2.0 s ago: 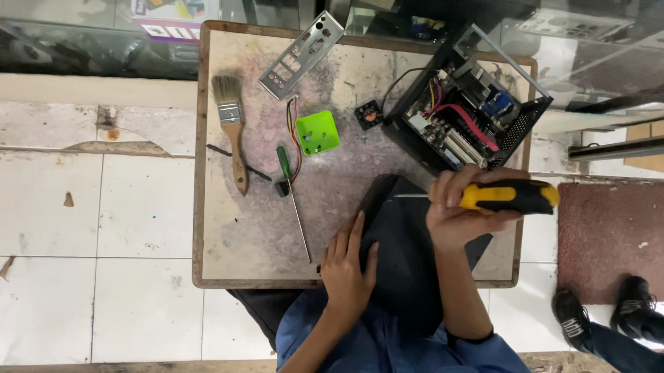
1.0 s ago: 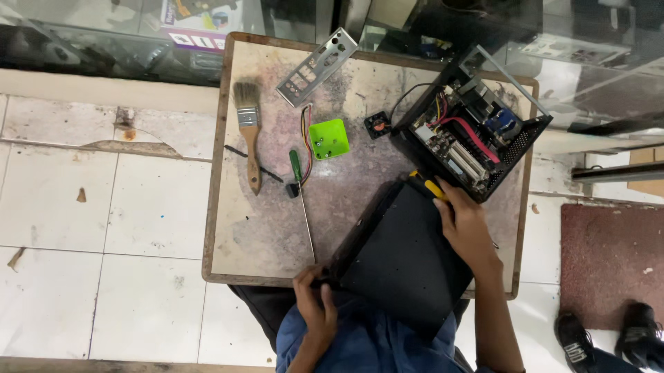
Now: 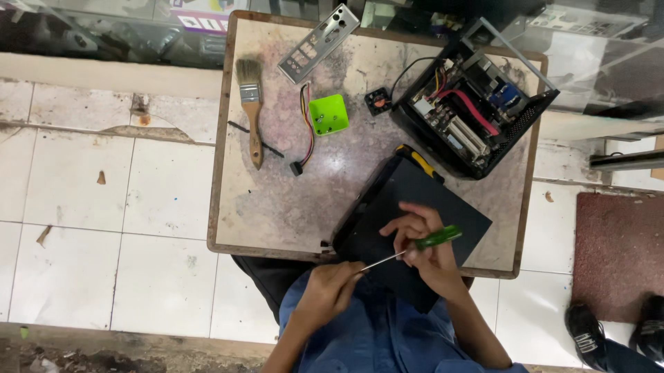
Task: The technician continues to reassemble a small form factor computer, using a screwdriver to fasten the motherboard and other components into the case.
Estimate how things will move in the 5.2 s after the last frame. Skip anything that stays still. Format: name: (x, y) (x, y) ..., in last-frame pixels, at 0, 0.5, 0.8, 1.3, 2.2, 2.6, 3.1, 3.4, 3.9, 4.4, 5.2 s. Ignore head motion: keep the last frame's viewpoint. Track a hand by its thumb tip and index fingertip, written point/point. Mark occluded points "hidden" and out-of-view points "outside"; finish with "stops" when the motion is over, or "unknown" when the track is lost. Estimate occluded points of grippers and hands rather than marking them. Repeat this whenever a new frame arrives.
long green-handled screwdriver: (405, 251) (495, 211) (435, 214) (428, 211) (489, 225) (480, 230) (477, 234) (475, 237) (441, 277) (433, 279) (431, 286)
small black computer case with white wires: (411, 228) (406, 234) (395, 235) (392, 234) (404, 233) (398, 238) (387, 244) (395, 247) (397, 253) (392, 254) (385, 257)
left hand: (360, 275)/(365, 268) (346, 246)/(338, 223) (343, 236)/(341, 219) (341, 236)/(341, 219) (358, 283)/(346, 273) (365, 275)/(357, 270) (368, 285)/(370, 282) (387, 280)/(376, 286) (403, 294)/(406, 292) (348, 299)/(329, 201) (336, 255)/(357, 214)
right hand: (409, 250)/(403, 208) (552, 215)/(522, 205) (446, 213)/(432, 215) (438, 215)/(445, 212) (469, 223)/(485, 238) (456, 229)/(470, 241) (437, 219)/(439, 239) (448, 228)/(446, 222) (413, 304)/(419, 238) (400, 291)/(419, 232) (400, 287)/(413, 236)

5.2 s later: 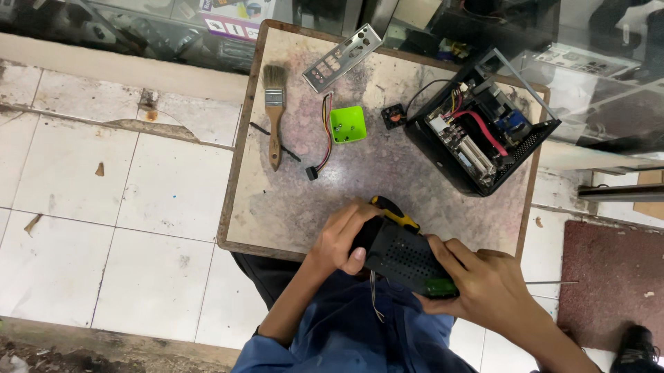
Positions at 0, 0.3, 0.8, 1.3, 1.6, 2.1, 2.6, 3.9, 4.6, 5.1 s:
long green-handled screwdriver: (448, 287) (448, 290) (460, 239) (469, 204) (454, 208) (489, 227) (479, 307) (409, 81) (492, 217) (424, 274)
small black computer case with white wires: (407, 257) (407, 260) (427, 234) (432, 227) (407, 244) (389, 245) (376, 235) (389, 234) (386, 227) (395, 236)
left hand: (361, 251)/(380, 216) (360, 254)/(379, 218) (383, 201)/(398, 180) (369, 206)/(376, 191) (360, 201)/(362, 204) (339, 201)/(342, 211) (326, 199)/(327, 214) (338, 194)/(342, 204) (361, 205)/(339, 207) (366, 212)/(353, 190)
right hand: (414, 289)/(430, 240) (412, 292)/(428, 242) (429, 258)/(444, 201) (439, 230)/(444, 186) (423, 222)/(423, 196) (468, 218)/(478, 234) (416, 280)/(420, 272) (413, 92)/(410, 75) (546, 228)/(537, 223) (439, 288)/(434, 281)

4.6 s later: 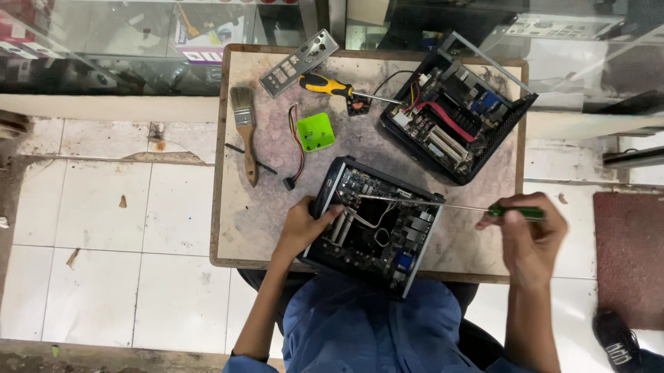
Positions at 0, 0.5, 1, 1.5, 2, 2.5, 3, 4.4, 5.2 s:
long green-handled screwdriver: (456, 206) (408, 270) (384, 281) (380, 280) (382, 276) (378, 278) (376, 283) (380, 293) (381, 288)
left hand: (340, 207)/(321, 212) (344, 215)/(332, 194) (276, 224)/(289, 216) (280, 226)/(298, 217) (290, 246)/(302, 226) (322, 254)/(306, 233) (306, 263)/(308, 240) (302, 257)/(308, 236) (299, 255)/(305, 233)
right hand: (509, 211)/(502, 207) (424, 282)/(421, 276) (396, 294)/(397, 282) (391, 289)/(388, 281) (392, 284)/(392, 281) (388, 286)/(386, 281) (387, 291)/(386, 292) (388, 310)/(396, 287) (398, 305)/(400, 304)

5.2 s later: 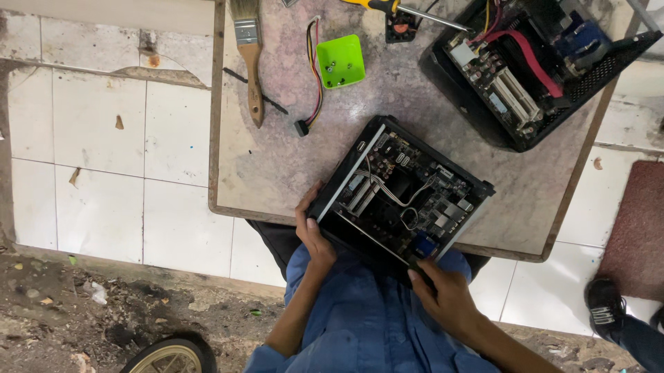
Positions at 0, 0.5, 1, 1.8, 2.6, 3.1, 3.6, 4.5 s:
long green-handled screwdriver: (394, 256) (392, 258) (393, 258) (394, 259) (397, 254) (396, 260) (488, 264) (443, 264)
small black computer case with white wires: (398, 195) (399, 194) (399, 195) (400, 194) (401, 193) (402, 194) (402, 204) (373, 206)
left hand: (308, 220)/(316, 191) (307, 221)/(316, 192) (307, 222)/(316, 192) (308, 221)/(318, 193) (308, 219)/(318, 194) (309, 219)/(320, 193) (309, 237)/(291, 217) (342, 297)/(321, 250)
right hand: (411, 277)/(414, 276) (413, 279)/(412, 271) (413, 279)/(412, 273) (412, 279)/(412, 276) (413, 271)/(414, 258) (416, 274)/(411, 269) (488, 268)/(500, 253) (464, 270)/(454, 259)

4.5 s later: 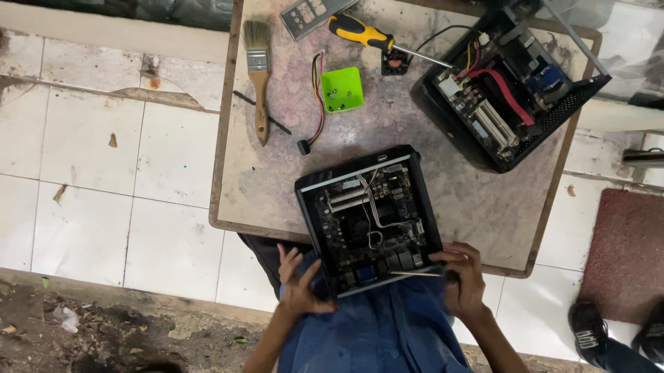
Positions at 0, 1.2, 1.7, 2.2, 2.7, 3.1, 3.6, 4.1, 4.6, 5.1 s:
long green-handled screwdriver: (434, 275) (356, 232) (354, 229) (354, 228) (350, 230) stops
small black computer case with white wires: (368, 220) (379, 212) (377, 209) (374, 207) stops
left hand: (337, 309)/(318, 262) (336, 257)/(317, 220) (337, 256)/(318, 219) (335, 257)/(317, 219) (373, 283)/(347, 272) (362, 285)/(351, 274) (355, 281)/(353, 276) (357, 281)/(352, 281) (357, 278)/(359, 283) (350, 269)/(367, 275)
right hand: (454, 279)/(444, 270) (359, 243)/(353, 247) (357, 237)/(349, 238) (356, 236)/(350, 240) (345, 233)/(341, 233) (340, 231)/(343, 239) (346, 238)/(335, 233) (344, 240)/(340, 239) (342, 238)/(344, 240) (345, 242)/(332, 237)

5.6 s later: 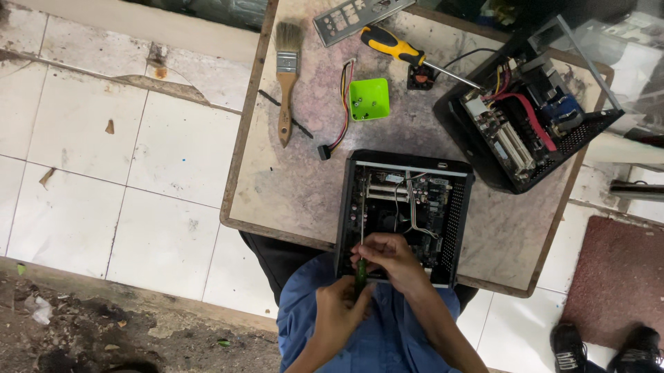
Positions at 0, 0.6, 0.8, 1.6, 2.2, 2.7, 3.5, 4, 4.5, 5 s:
long green-handled screwdriver: (362, 240) (360, 239) (362, 239) (371, 228) (390, 234) (394, 241) (433, 255) (417, 252) (405, 254) (406, 254)
small black computer case with white wires: (404, 218) (404, 218) (404, 218) (412, 215) (430, 221) (441, 209) stops
left hand: (372, 286)/(365, 294) (351, 271)/(366, 286) (352, 269)/(374, 281) (365, 178)/(357, 147) (374, 196)/(373, 151) (377, 216)/(351, 179) (380, 198)/(374, 166) stops
right hand: (357, 251)/(354, 250) (361, 249)/(343, 239) (358, 247)/(350, 247) (364, 234)/(357, 236) (388, 238)/(379, 243) (400, 257)/(398, 244) (443, 272)/(436, 257) (421, 266)/(421, 255) (408, 265)/(405, 258) (410, 263)/(406, 254)

